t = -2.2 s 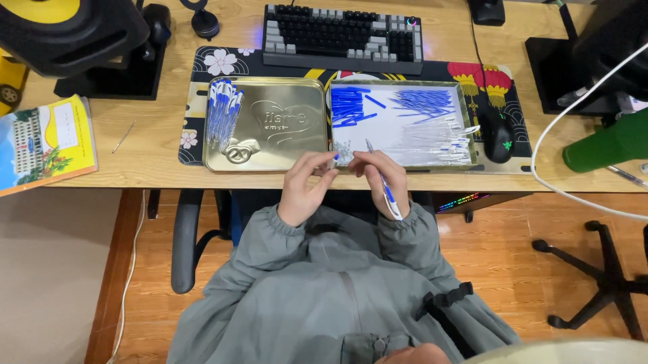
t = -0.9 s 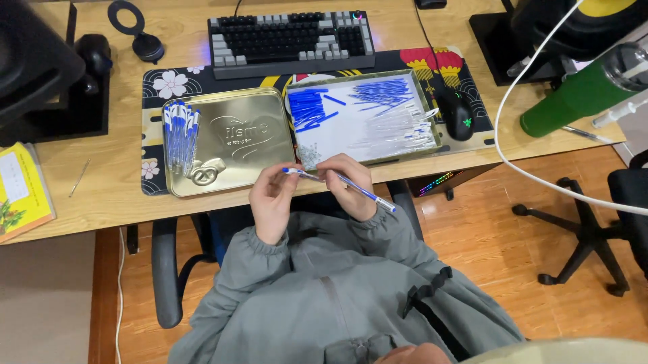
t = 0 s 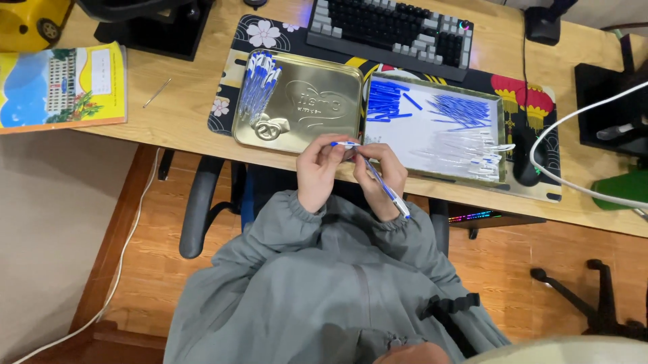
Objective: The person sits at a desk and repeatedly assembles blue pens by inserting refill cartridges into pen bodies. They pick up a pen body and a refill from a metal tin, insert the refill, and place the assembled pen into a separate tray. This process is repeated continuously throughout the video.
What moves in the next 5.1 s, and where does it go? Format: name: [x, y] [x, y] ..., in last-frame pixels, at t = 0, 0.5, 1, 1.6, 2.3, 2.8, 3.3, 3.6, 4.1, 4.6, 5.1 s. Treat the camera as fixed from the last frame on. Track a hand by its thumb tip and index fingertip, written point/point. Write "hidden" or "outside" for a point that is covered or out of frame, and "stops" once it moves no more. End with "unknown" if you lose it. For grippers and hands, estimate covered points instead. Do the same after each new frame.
blue and white pen: [386, 187] [400, 196] [391, 199] [400, 193] [447, 162] [393, 121] [395, 179] [403, 158] [461, 114] [446, 130] [411, 161]
clear pen with white clip: [352, 148] [370, 159] [362, 157] [361, 152] hidden hidden [394, 154] [398, 112] [479, 66] [444, 107] [373, 126]
blue pen plunger: [334, 144] [341, 147] [336, 138] [360, 142] [410, 130] hidden hidden hidden hidden hidden hidden
thin blue refill: hidden hidden hidden hidden hidden hidden hidden hidden [382, 119] [389, 114] [363, 95]
left hand: [342, 145]/[348, 137] [349, 149]/[356, 141] [343, 140]/[351, 134] [351, 148]/[364, 149] [355, 139]/[364, 138] [355, 138]/[363, 135] [360, 141]/[365, 138] [369, 132]/[373, 124] [366, 129]/[372, 122] [374, 122]/[381, 117] [350, 115]/[357, 109]
right hand: [359, 153]/[359, 148] [392, 156]/[382, 150] [366, 163]/[368, 161] [375, 154]/[373, 141] [413, 119]/[410, 122] [389, 95]/[387, 90] [368, 148]/[369, 136] [380, 120]/[379, 115] [443, 71]/[437, 81] [413, 92]/[415, 92] [393, 138]/[390, 132]

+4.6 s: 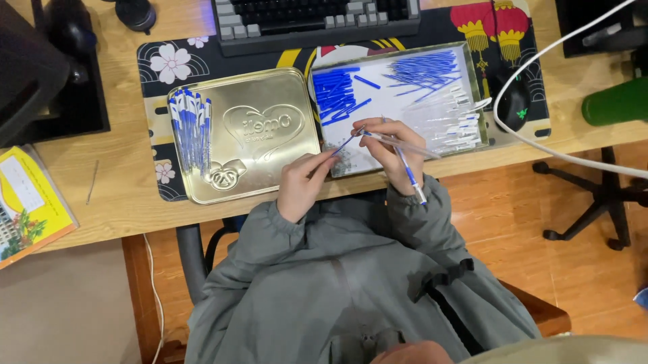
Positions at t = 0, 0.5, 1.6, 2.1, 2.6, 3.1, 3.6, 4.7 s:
blue and white pen: [408, 172] [382, 186] [483, 175] [484, 173] [476, 186] [427, 184] [434, 169] [390, 236]
clear pen with white clip: [399, 144] [329, 162] hidden hidden hidden hidden hidden hidden
thin blue refill: [342, 146] [306, 139] hidden hidden hidden hidden hidden hidden
clear pen with white clip: hidden hidden hidden hidden [210, 133] [215, 134] [221, 138] [352, 209]
blue pen plunger: hidden hidden hidden hidden hidden hidden [232, 116] [324, 197]
left hand: [329, 160]/[334, 152] [300, 167]/[305, 157] [274, 117]/[272, 103] [246, 162]/[243, 150] [228, 156]/[230, 145] [223, 159]/[226, 142] [222, 164]/[226, 142] [336, 203]/[334, 188]
right hand: [359, 135]/[361, 131] [355, 167]/[350, 161] [472, 154]/[470, 136] [468, 153]/[469, 141] [462, 150]/[462, 143] [407, 163]/[405, 157] [422, 149]/[418, 143] [346, 211]/[344, 207]

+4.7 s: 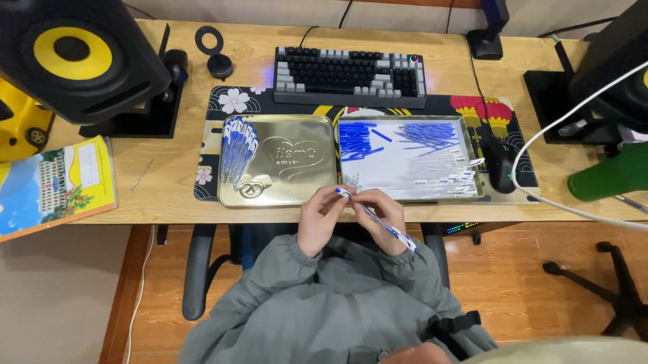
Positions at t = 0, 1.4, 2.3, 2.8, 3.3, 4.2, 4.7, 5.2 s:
blue and white pen: [389, 229] [379, 180] [382, 185] [424, 163] [378, 154] [391, 173] [448, 142] [472, 179]
clear pen with white clip: [359, 203] [351, 149] [361, 155] [342, 145] [337, 147] [367, 131] [414, 116] [455, 167]
blue pen plunger: [338, 190] [331, 138] [371, 135] [395, 132] [368, 139] hidden hidden hidden
left hand: [347, 198]/[347, 185] [343, 146]/[340, 136] [359, 156]/[361, 146] [335, 150]/[345, 141] [344, 149]/[341, 143] [356, 168]/[356, 160] [349, 162]/[348, 155] [349, 162]/[348, 154]
right hand: [355, 203]/[353, 198] [352, 154]/[355, 145] [364, 154]/[362, 147] [401, 129]/[402, 132] [374, 145]/[371, 144] [363, 149]/[364, 142] [435, 125]/[431, 123] [461, 172]/[460, 166]

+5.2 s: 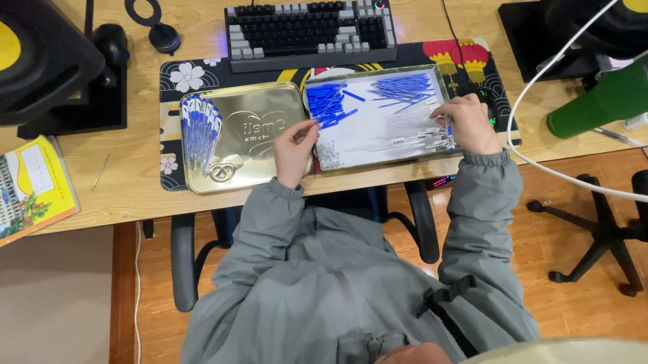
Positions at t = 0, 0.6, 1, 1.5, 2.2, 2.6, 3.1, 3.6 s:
blue and white pen: [449, 129] [413, 102] [394, 125] [404, 116] [405, 96] [352, 166] [372, 171] [368, 175]
thin blue refill: [329, 111] [327, 120] [351, 116] [384, 92] hidden hidden hidden hidden
left hand: [318, 128]/[315, 119] [310, 134]/[311, 127] [329, 138]/[330, 133] [305, 130]/[311, 126] [309, 132]/[315, 129] [254, 128]/[255, 123] [222, 137]/[213, 133] [229, 132]/[227, 135]
right hand: [437, 123]/[435, 118] [381, 76]/[382, 90] [361, 113]/[352, 109] [390, 95]/[391, 96] [401, 86]/[402, 85] [331, 163]/[333, 160] [342, 162]/[336, 160] [337, 164]/[331, 163]

